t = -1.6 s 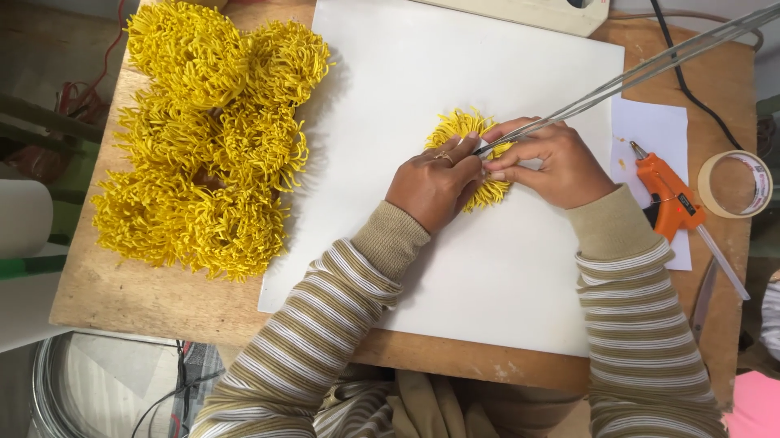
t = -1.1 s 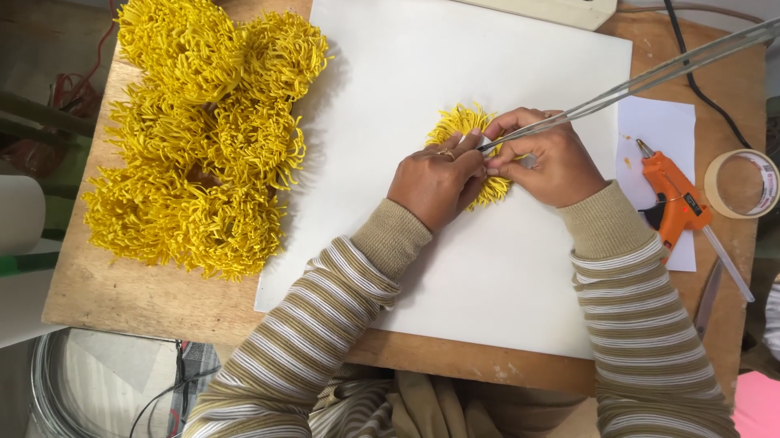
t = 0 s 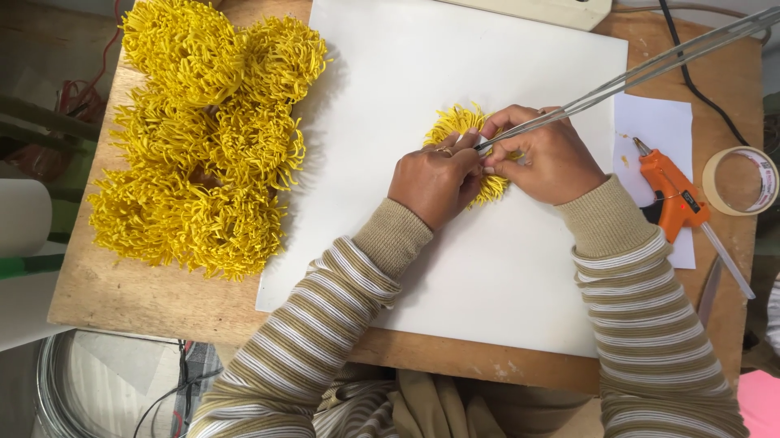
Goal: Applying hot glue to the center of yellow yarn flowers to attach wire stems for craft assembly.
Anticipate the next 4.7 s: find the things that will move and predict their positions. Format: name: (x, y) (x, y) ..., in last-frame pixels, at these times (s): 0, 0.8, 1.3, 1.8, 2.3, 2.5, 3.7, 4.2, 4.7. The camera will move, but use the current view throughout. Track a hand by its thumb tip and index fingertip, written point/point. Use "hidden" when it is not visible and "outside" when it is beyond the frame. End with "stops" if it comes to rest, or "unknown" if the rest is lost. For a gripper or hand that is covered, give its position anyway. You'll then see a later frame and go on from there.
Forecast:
left hand: (475, 174)/(467, 176) (476, 173)/(469, 175) (468, 175)/(467, 162) (461, 163)/(462, 145) (460, 164)/(468, 142) (461, 151)/(473, 138) (470, 161)/(489, 135) (412, 97)/(425, 98) (543, 233)/(524, 234)
right hand: (488, 166)/(494, 168) (487, 166)/(492, 167) (505, 166)/(499, 157) (481, 172)/(483, 158) (480, 168)/(482, 165) (506, 161)/(497, 155) (768, 260)/(741, 235) unknown

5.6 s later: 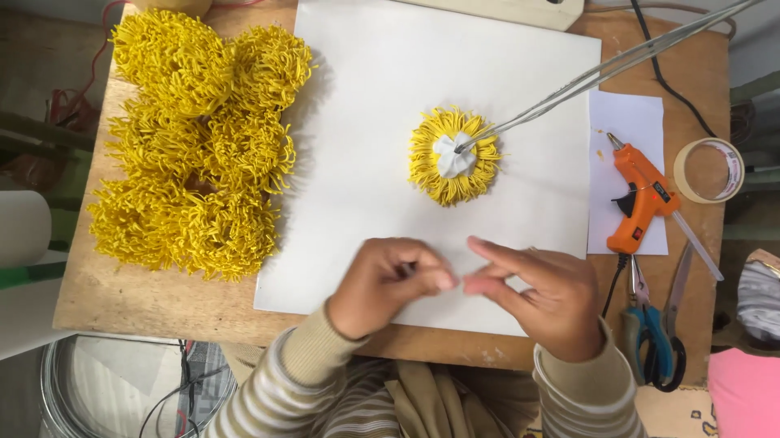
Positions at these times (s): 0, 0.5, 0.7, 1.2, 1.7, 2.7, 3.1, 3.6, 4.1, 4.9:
left hand: (455, 280)/(454, 282) (446, 214)/(473, 221) (430, 146)/(393, 172) (447, 156)/(455, 137) (451, 158)/(452, 139) (447, 174)/(449, 140) (447, 178)/(449, 140) (450, 177)/(450, 139) (431, 170)/(437, 132) (439, 176)/(439, 135)
right hand: (468, 283)/(474, 240) (628, 208)/(620, 218) (651, 156)/(647, 169) (454, 164)/(461, 157) (456, 158)/(466, 154) (466, 164)/(471, 165) (476, 171)/(474, 161) (464, 171)/(468, 172) (471, 174)/(476, 169) (461, 175)/(464, 137)

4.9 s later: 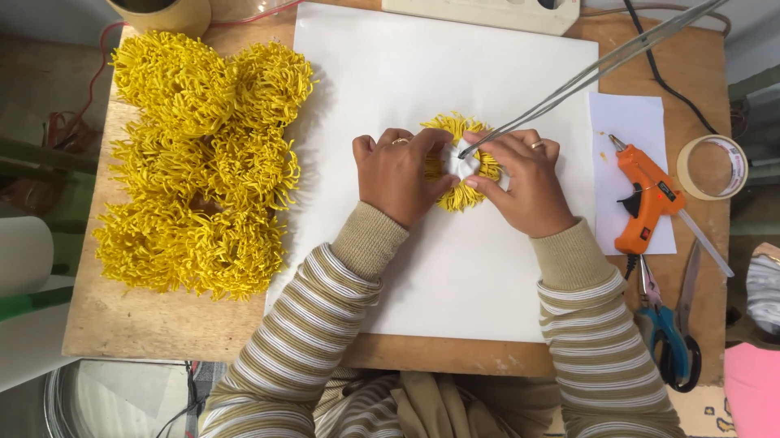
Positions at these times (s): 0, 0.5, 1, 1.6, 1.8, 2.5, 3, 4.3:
left hand: (445, 183)/(444, 142) (445, 183)/(446, 151) (445, 178)/(446, 152) (445, 177)/(449, 155) (450, 179)/(450, 159) (415, 358)/(416, 355) outside (203, 329)/(184, 328)
right hand: (466, 181)/(469, 142) (470, 182)/(472, 153) (474, 172)/(477, 157) (464, 165)/(473, 167) (466, 166)/(474, 167) (473, 163)/(474, 161) (465, 169)/(473, 160) (477, 164)/(479, 155)

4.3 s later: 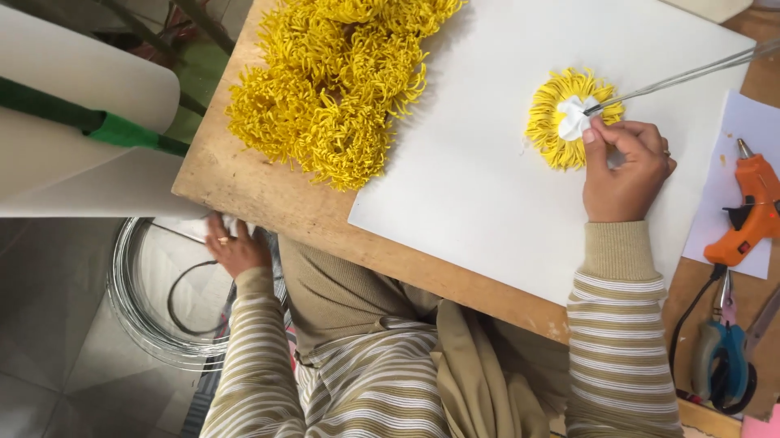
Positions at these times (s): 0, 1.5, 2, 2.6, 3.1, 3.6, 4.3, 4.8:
yellow yarn flower with wire stem: (574, 118) (580, 116) (577, 120) (577, 120) (577, 120) (581, 107) (732, 99) (732, 78)
narrow white strip: hidden (226, 250) (587, 245) (507, 208) (484, 198) (500, 194) stops
left hand: (260, 230)/(243, 223) (215, 255)/(210, 226) (571, 369)/(585, 337) (527, 232)/(537, 225) (461, 156)/(491, 141) (589, 144)/(614, 76) (653, 74)/outside (734, 117)/outside
right hand: (589, 131)/(595, 121) (593, 133)/(601, 115) (618, 253)/(544, 230) (529, 239)/(536, 248) (662, 124)/(626, 87) (719, 92)/(671, 101) (758, 103)/(736, 110) outside/(769, 152)

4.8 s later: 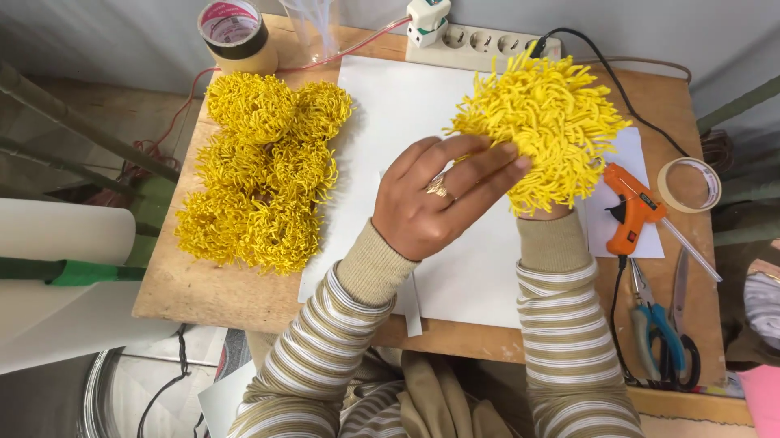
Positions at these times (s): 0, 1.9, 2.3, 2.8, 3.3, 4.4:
yellow yarn flower with wire stem: (540, 128) (631, 63) (587, 59) (627, 54) (664, 50) (511, 85)
left hand: (502, 167)/(524, 156) (474, 194)/(482, 190) (423, 209)/(434, 208) (427, 211)/(431, 209) (431, 206)/(435, 204) (489, 152)/(498, 179)
right hand: (600, 159)/(596, 167) (696, 70)/(716, 86) (632, 76)/(639, 80) unknown

